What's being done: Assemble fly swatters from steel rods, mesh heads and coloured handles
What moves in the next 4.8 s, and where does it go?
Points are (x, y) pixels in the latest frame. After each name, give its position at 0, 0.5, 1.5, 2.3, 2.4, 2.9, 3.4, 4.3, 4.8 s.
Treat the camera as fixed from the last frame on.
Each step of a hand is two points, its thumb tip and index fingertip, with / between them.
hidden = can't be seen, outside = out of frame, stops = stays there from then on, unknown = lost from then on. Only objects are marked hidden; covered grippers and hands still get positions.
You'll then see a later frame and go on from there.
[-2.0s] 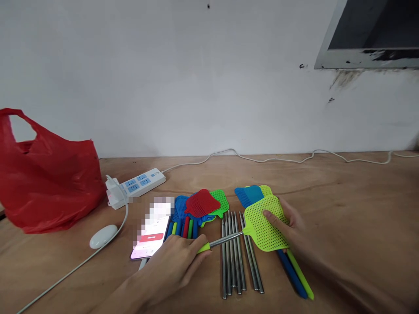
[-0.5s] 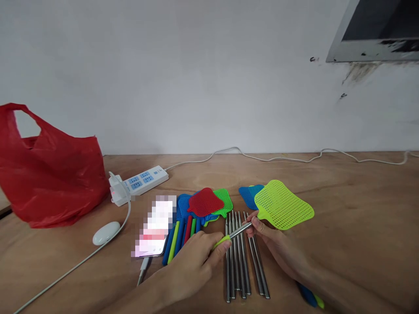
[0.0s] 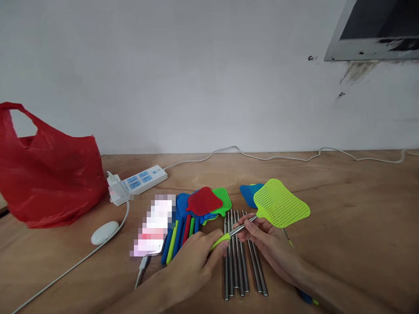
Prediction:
lime mesh swatter head: (282, 203) (287, 203) (247, 178) (231, 192) (226, 198) (221, 207) (282, 180) (286, 185) (277, 185)
steel telescopic rod: (236, 230) (239, 234) (279, 251) (283, 255) (283, 256) (283, 262) (284, 238) (270, 229) (270, 237)
lime swatter handle: (221, 241) (226, 243) hidden (183, 226) (183, 226) (183, 226) (183, 226) (187, 248) (185, 228)
right hand: (245, 221)/(241, 223) (251, 222)/(248, 225) (258, 205)/(251, 218) (250, 215)/(260, 236) (248, 219)/(259, 240) (246, 227)/(259, 247) (278, 198)/(281, 212) (275, 197)/(271, 205) (269, 198)/(266, 209)

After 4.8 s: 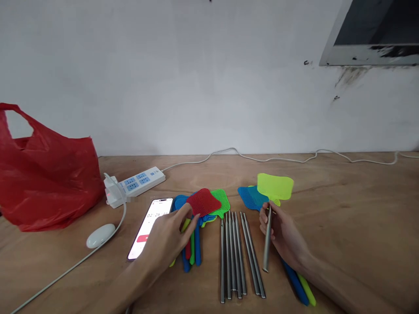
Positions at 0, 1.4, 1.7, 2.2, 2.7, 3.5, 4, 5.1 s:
lime mesh swatter head: (275, 187) (212, 218) (210, 217) (202, 202) stops
steel telescopic rod: (268, 238) (242, 237) (240, 238) (285, 257) (269, 242) (265, 253) stops
blue mesh swatter head: (252, 198) (252, 198) (252, 198) (252, 198) (252, 198) (252, 198) (252, 198) (283, 198)
steel telescopic rod: (263, 218) (263, 218) (263, 218) (263, 218) (263, 218) (263, 218) (266, 231) (233, 229)
blue swatter handle: (296, 283) (296, 283) (296, 283) (296, 283) (296, 283) (296, 283) (287, 272) (210, 244)
left hand: (198, 216)/(189, 224) (210, 217)/(207, 214) (199, 205)/(197, 206) (200, 195)/(198, 193) (191, 195)/(187, 186) (197, 217)/(191, 225) (195, 214)/(188, 226) (217, 240)/(221, 249)
right hand: (267, 199)/(264, 210) (238, 237)/(257, 257) (242, 241)/(252, 261) (251, 217)/(255, 234) (250, 212)/(250, 198) (264, 209)/(274, 219) (263, 218)/(272, 226) (253, 219)/(243, 217)

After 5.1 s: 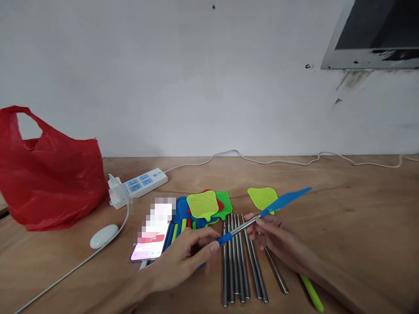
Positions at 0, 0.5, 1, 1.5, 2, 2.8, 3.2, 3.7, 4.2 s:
blue mesh swatter head: (287, 200) (263, 199) (276, 214) (278, 217) (278, 223) (303, 215) (294, 226) (269, 238) (268, 210)
steel telescopic rod: (241, 229) (226, 219) (233, 235) (236, 238) (232, 242) (230, 238) (220, 240) (226, 244) (226, 228)
blue swatter handle: (217, 243) (202, 233) (208, 246) (216, 246) hidden hidden (167, 253) hidden hidden
left hand: (220, 242)/(223, 251) (209, 234)/(210, 229) (218, 247)/(218, 247) (219, 253)/(217, 252) (223, 251)/(215, 255) (194, 251)/(184, 259) (180, 253)/(178, 256) (211, 252)/(202, 259) (212, 240)/(208, 254)
right hand: (256, 221)/(245, 220) (292, 194)/(288, 188) (246, 233)/(239, 227) (249, 231)/(247, 236) (244, 238)/(242, 241) (272, 230)/(266, 233) (286, 206)/(285, 201) (265, 217)/(267, 210) (290, 206)/(275, 209)

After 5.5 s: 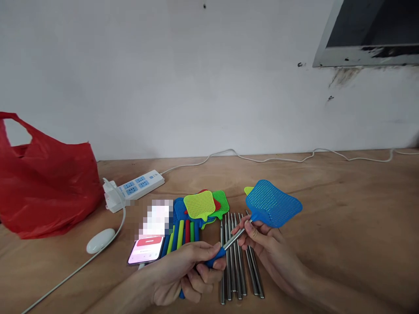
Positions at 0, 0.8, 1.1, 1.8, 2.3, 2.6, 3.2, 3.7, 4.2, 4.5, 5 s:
blue mesh swatter head: (273, 204) (275, 183) (242, 180) (213, 224) (210, 220) (210, 217) (210, 228) (222, 210) (206, 204) stops
steel telescopic rod: (233, 239) (237, 230) (273, 244) (280, 259) (241, 233) (273, 240) (260, 223) (273, 242) (274, 233) (264, 234) (267, 242)
blue swatter handle: (211, 259) (181, 254) (182, 261) stops
left hand: (230, 242)/(214, 267) (189, 217)/(186, 215) (191, 219)/(185, 212) (197, 219)/(208, 215) (206, 203)/(204, 215) (205, 201)/(203, 214) (207, 206)/(198, 226) (203, 205)/(207, 203) (200, 204)/(201, 207) (199, 207)/(203, 208) (197, 212)/(202, 210)
right hand: (244, 222)/(241, 228) (251, 202)/(250, 210) (252, 201)/(254, 217) (242, 236)/(258, 252) (237, 233)/(251, 250) (238, 229)/(246, 236) (243, 218)/(246, 230) (246, 214)/(232, 212) (256, 198)/(249, 205) (259, 194)/(259, 213) (250, 210)/(250, 202)

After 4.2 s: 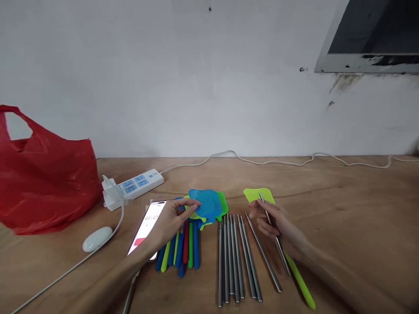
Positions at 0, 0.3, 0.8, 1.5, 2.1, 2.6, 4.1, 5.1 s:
steel telescopic rod: (275, 235) (264, 236) (266, 244) (262, 249) stops
lime mesh swatter head: (259, 197) (259, 197) (259, 197) (259, 197) (275, 191) (262, 200) (307, 226) (271, 223)
steel telescopic rod: (276, 224) (276, 224) (278, 232) (279, 240) (240, 221) (227, 220) (231, 249) (221, 236)
lime swatter handle: (301, 282) (301, 282) (301, 282) (296, 277) (211, 249) (210, 231) (188, 254) (196, 243)
left hand: (200, 204)/(201, 207) (199, 207)/(203, 208) (196, 212)/(201, 211) (198, 216)/(193, 224) (215, 228)/(213, 246) (213, 234)/(212, 242) (193, 255)/(183, 264) (202, 246)/(193, 259)
right hand: (256, 199)/(249, 207) (259, 196)/(259, 215) (249, 212)/(249, 204) (270, 215)/(274, 222) (254, 206)/(250, 210) (279, 194)/(282, 174) (275, 243)/(269, 253) (267, 209)/(261, 210)

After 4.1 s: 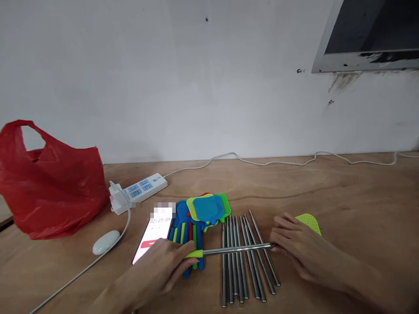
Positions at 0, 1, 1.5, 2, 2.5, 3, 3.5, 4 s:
lime mesh swatter head: (308, 226) (273, 224) (260, 203) (282, 203) (297, 210) (316, 206) (321, 187) (279, 181)
steel telescopic rod: (234, 249) (224, 238) (221, 225) (236, 232) (243, 239) (244, 230) (265, 216) (247, 234)
lime swatter handle: (193, 255) (199, 246) (199, 238) (214, 247) (225, 250) (226, 238) (197, 260) (194, 230)
left hand: (197, 257)/(188, 265) (206, 247)/(198, 261) (209, 236)/(201, 254) (226, 245)/(217, 265) unknown
right hand: (278, 243)/(272, 253) (269, 209)/(263, 211) (265, 211)/(267, 218) (243, 217)/(235, 232) (255, 218)/(248, 235) (258, 216)/(250, 230) (279, 204)/(276, 214) (256, 203)/(255, 219)

